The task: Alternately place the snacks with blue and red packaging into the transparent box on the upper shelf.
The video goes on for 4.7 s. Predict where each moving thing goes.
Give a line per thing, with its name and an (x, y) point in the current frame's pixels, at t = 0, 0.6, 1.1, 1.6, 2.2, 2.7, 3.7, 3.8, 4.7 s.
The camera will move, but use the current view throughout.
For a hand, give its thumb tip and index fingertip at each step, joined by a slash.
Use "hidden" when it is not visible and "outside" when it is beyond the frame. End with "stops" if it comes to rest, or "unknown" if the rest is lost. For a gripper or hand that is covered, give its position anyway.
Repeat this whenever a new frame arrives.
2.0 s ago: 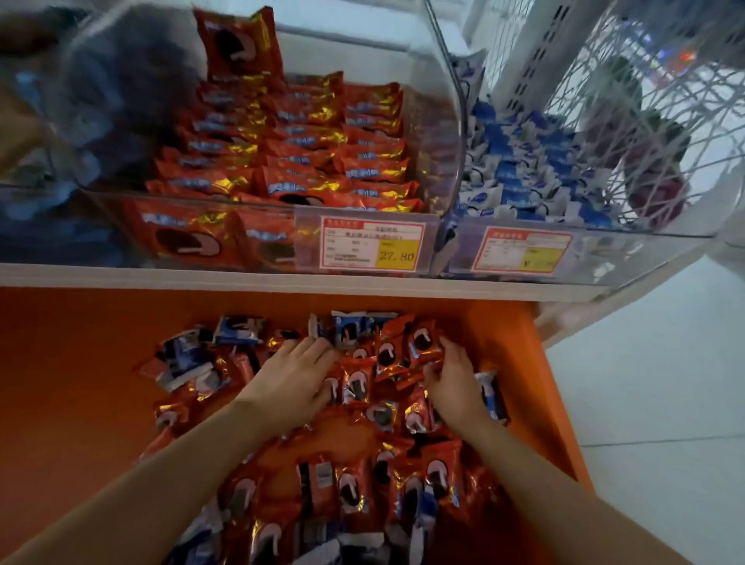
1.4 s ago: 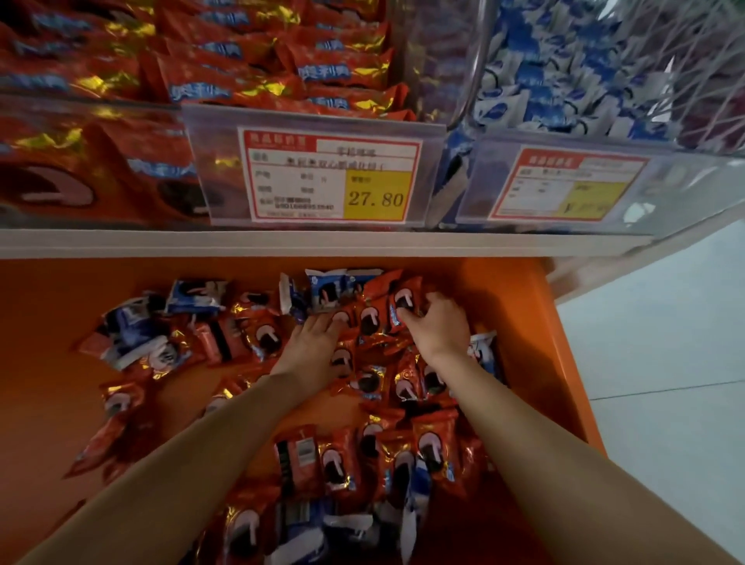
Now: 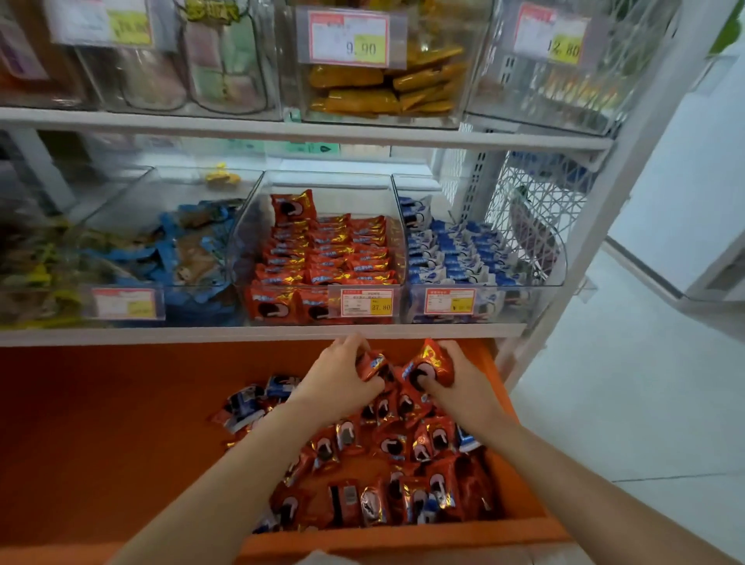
red Oreo snack packet: (428, 365) (352, 314) (308, 239) (298, 218) (297, 211) (292, 210) (260, 205) stops
red Oreo snack packet: (371, 365) (266, 289) (204, 258) (198, 242) (202, 240) (202, 242) (240, 242) (248, 239) (291, 217)
left hand: (384, 374)/(376, 350) (278, 286)/(248, 274) (215, 254)/(187, 246) (219, 238)/(193, 233) (215, 238)/(193, 233) (212, 239)/(192, 234) (243, 239)/(231, 229) (248, 239)/(233, 223) (269, 294)/(271, 288)
right hand: (409, 367)/(424, 348) (344, 326)/(369, 304) (305, 240)/(318, 228) (293, 217)/(311, 206) (297, 210)/(314, 202) (293, 209)/(311, 191) (254, 237)/(248, 243) (258, 242)/(256, 240) (286, 214)/(299, 223)

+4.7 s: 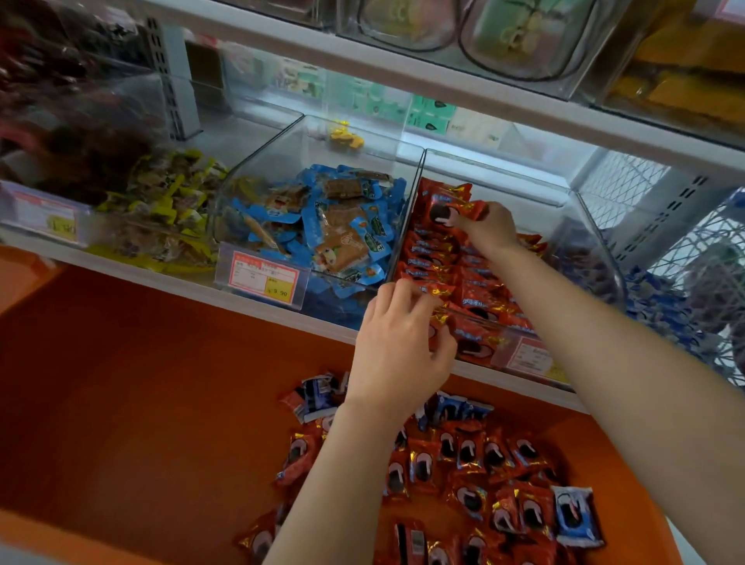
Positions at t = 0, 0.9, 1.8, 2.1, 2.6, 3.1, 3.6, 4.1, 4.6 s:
red Oreo snack packet: (423, 465) (423, 465) (423, 465) (423, 465) (423, 465) (423, 465) (426, 487) (453, 482) (492, 472)
red Oreo snack packet: hidden hidden (361, 479) (361, 479) (361, 479) (361, 479) (361, 485) (379, 457) (418, 460)
left hand: (443, 322)/(434, 307) (441, 329)/(434, 307) (434, 352)/(444, 288) (422, 426)/(430, 372) (408, 469)/(419, 429) (375, 488)/(391, 446) (362, 487)/(380, 458) (388, 457)/(386, 437) (425, 466)/(421, 439)
right hand: (445, 209)/(457, 224) (444, 212)/(469, 195) (514, 362)/(513, 320) (523, 425)/(511, 382) (489, 482)/(479, 444) (433, 463)/(425, 426) (423, 486)/(422, 457) (445, 482)/(446, 452) (490, 473)/(501, 450)

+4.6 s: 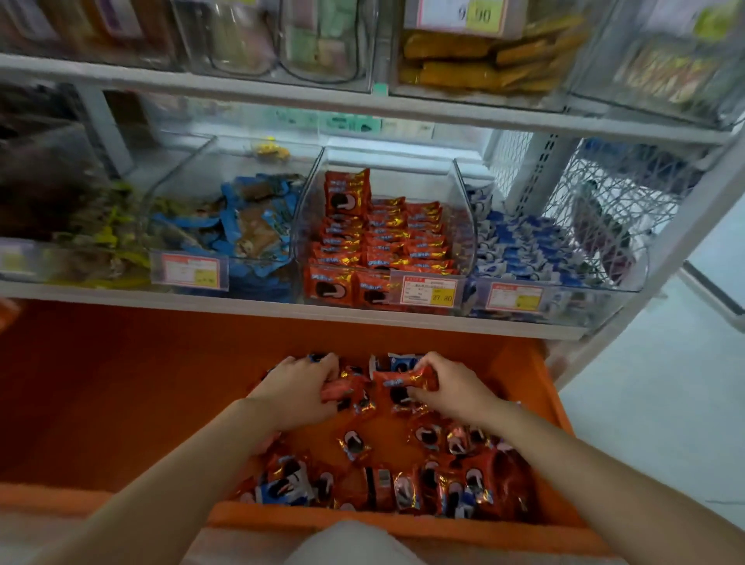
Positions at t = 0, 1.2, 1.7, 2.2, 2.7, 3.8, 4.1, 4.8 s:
red Oreo snack packet: (405, 388) (432, 358) (436, 287) (357, 227) (339, 212) (336, 206) stops
red Oreo snack packet: (342, 389) (358, 379) (311, 305) (252, 250) (250, 256) (258, 258) (260, 258) (383, 250)
left hand: (346, 391)/(342, 372) (370, 394)/(349, 347) (328, 310)/(298, 279) (264, 249)/(234, 243) (254, 259)/(233, 252) (259, 261)/(240, 248) (264, 258)/(244, 245) (332, 292)/(330, 249)
right hand: (403, 389)/(412, 371) (429, 363)/(438, 340) (430, 294)/(442, 271) (356, 228)/(363, 207) (348, 208)/(345, 191) (345, 223)/(339, 193) (330, 253)/(312, 217) (382, 252)/(390, 239)

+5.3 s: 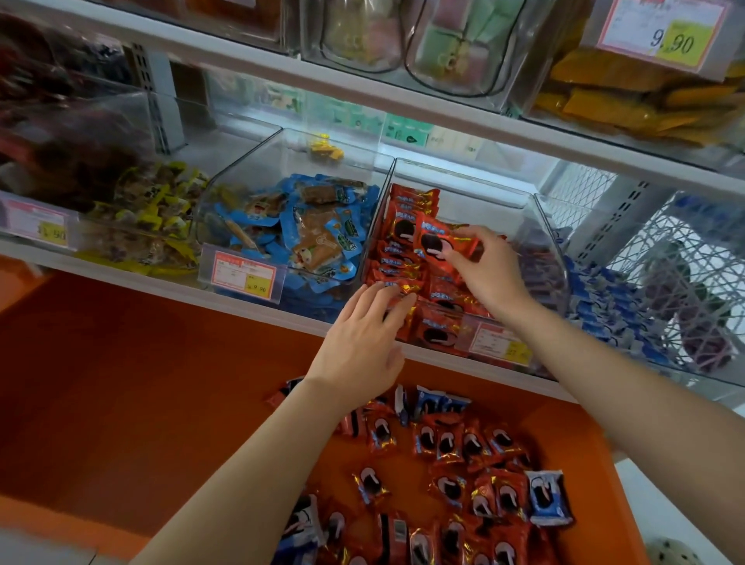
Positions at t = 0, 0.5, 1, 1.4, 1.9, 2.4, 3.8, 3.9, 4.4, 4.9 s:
red Oreo snack packet: (442, 243) (412, 237) stops
blue and white Oreo snack packet: hidden hidden hidden hidden hidden hidden (473, 486) (473, 485) (477, 494) (491, 483)
red Oreo snack packet: (382, 432) (382, 432) (382, 432) (382, 432) (382, 432) (382, 432) (378, 464) (378, 468) (347, 479) (368, 460)
left hand: (399, 340)/(413, 287) (394, 347)/(409, 293) (400, 345)/(411, 290) (409, 345)/(415, 285) (394, 434)/(399, 386) (382, 492)/(373, 442) (363, 473)/(395, 454) (365, 469)/(396, 448) (355, 476)/(364, 462) (389, 461)/(373, 432)
right hand: (440, 242)/(450, 229) (418, 229)/(428, 222) (422, 234)/(416, 214) (411, 257)/(411, 227) (483, 393)/(468, 363) (469, 532)/(452, 486) (481, 481)/(485, 480) (481, 480)/(486, 481) (484, 486)/(489, 491) (500, 479)/(501, 478)

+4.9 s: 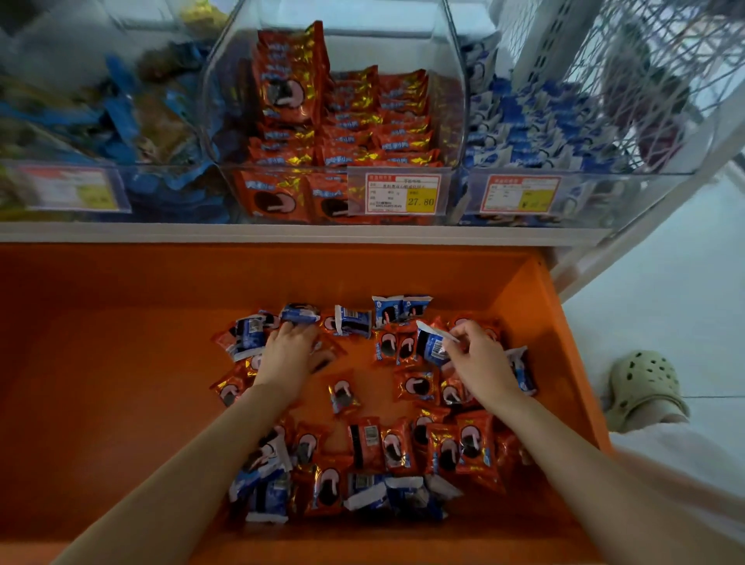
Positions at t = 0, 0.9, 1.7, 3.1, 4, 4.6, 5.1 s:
blue and white Oreo snack packet: (434, 343) (430, 406) (427, 473) (473, 302) (486, 74) (473, 68) (470, 4)
red Oreo snack packet: (322, 351) (363, 395) (337, 470) (244, 268) (340, 91) (349, 102) (344, 122)
left hand: (336, 347)/(320, 326) (370, 383)/(352, 368) (338, 463)/(307, 423) (219, 271)/(184, 229) (341, 76)/(322, 48) (352, 89)/(334, 60) (336, 105)/(316, 72)
right hand: (442, 337)/(444, 336) (418, 400)/(430, 381) (440, 479)/(451, 428) (457, 310)/(485, 297) (470, 78)/(491, 72) (473, 79)/(483, 56) (459, 41)/(452, 19)

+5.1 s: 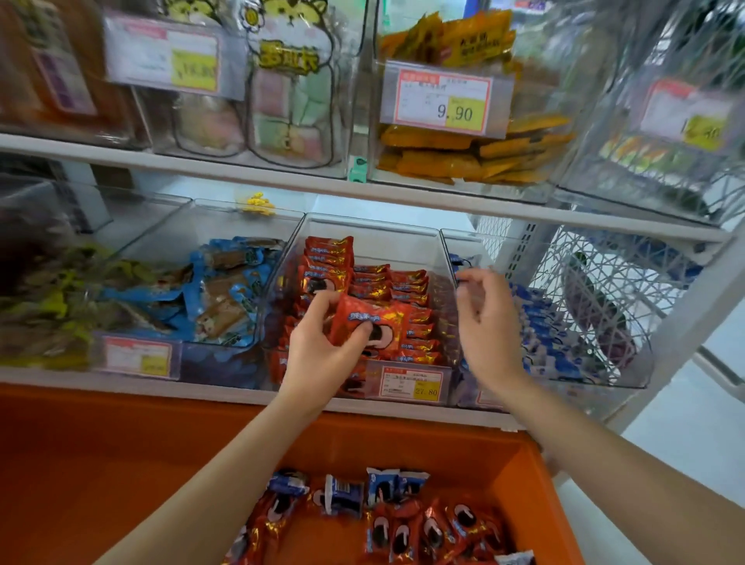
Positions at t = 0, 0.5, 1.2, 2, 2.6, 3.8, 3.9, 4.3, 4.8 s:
red Oreo snack packet: (371, 327) (372, 300) (327, 292) (317, 293) (315, 301) stops
red Oreo snack packet: outside outside outside outside outside outside outside outside (358, 542)
red Oreo snack packet: (403, 541) (403, 541) (403, 541) (403, 541) (403, 541) (403, 541) (402, 540) (405, 561) outside
left hand: (369, 322)/(358, 300) (324, 330)/(316, 303) (303, 393)/(310, 353) (304, 395)/(308, 351) (299, 393)/(307, 346) outside/(323, 540) outside/(327, 552) outside/(332, 564) (365, 549)/(359, 520)
right hand: (457, 286)/(453, 273) (365, 307)/(377, 306) (321, 295)/(340, 280) (318, 294)/(326, 270) (333, 339)/(332, 312) (406, 548)/(426, 540) (407, 545)/(420, 549) outside outside/(416, 553)

